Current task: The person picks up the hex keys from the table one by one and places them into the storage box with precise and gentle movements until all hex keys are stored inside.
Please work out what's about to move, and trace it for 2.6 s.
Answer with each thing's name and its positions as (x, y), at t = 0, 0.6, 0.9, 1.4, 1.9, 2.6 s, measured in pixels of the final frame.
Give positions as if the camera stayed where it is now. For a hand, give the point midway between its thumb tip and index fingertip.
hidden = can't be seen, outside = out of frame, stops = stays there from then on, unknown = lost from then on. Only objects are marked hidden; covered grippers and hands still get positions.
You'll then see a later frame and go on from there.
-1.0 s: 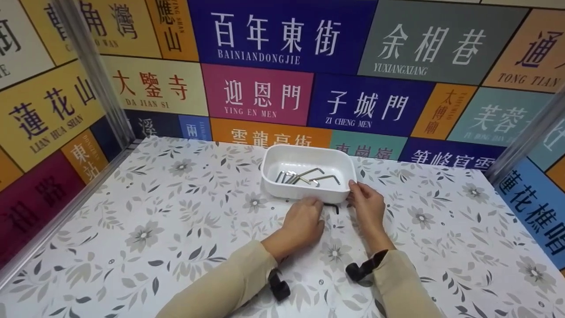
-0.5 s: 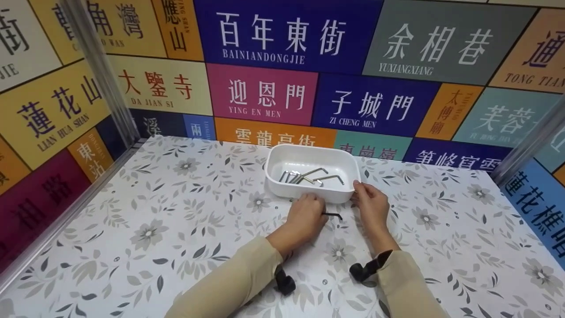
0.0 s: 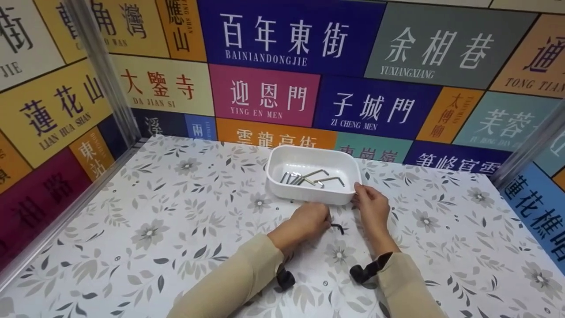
black hex key: (334, 224) (334, 220) (331, 216) (331, 213) (325, 183) (303, 157)
left hand: (330, 222) (335, 219) (332, 217) (332, 212) (330, 184) (310, 155)

